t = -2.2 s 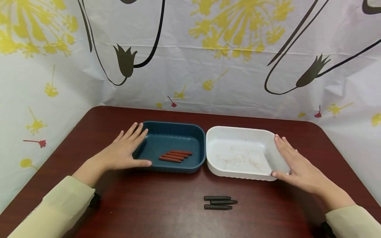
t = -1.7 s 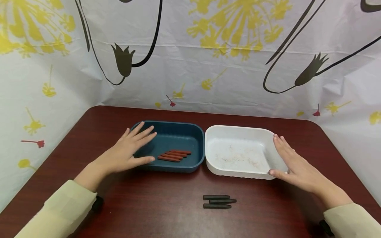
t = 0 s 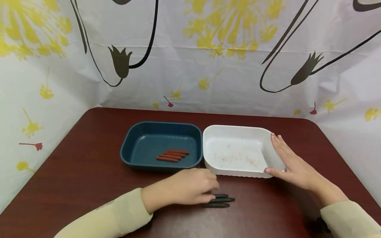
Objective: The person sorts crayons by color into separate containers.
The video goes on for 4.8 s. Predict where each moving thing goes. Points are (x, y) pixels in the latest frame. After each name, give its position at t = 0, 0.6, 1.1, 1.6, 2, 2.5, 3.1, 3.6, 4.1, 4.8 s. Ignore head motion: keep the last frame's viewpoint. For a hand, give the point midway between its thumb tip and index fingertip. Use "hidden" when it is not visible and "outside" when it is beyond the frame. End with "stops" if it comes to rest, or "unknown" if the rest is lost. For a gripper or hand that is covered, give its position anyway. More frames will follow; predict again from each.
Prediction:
black crayon: (219, 196) (219, 196) (218, 198) (223, 198) (229, 180) (232, 158) (239, 160) (234, 163) stops
left hand: (219, 195) (216, 198) (215, 200) (218, 199) (227, 181) (230, 161) (237, 161) (233, 163) (236, 164) (232, 173)

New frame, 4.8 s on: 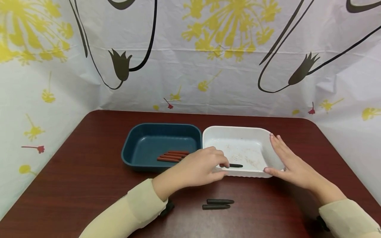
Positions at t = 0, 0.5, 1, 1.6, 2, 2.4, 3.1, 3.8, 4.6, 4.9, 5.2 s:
black crayon: (220, 201) (220, 201) (222, 202) (222, 201) (226, 196) (229, 188) (235, 162) (233, 158) (230, 161) stops
left hand: (231, 172) (226, 198) (218, 204) (217, 201) (219, 197) (223, 189) (230, 164) (231, 158) (226, 159) (230, 159) (230, 166)

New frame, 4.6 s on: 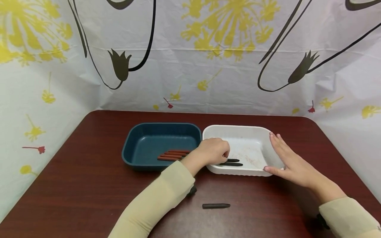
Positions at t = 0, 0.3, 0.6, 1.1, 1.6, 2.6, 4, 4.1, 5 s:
black crayon: (216, 206) (216, 206) (216, 206) (216, 206) (216, 206) (219, 208) (229, 166) (230, 162) (232, 151)
left hand: (226, 158) (230, 158) (230, 165) (231, 192) (220, 202) (215, 207) (226, 167) (227, 164) (230, 153)

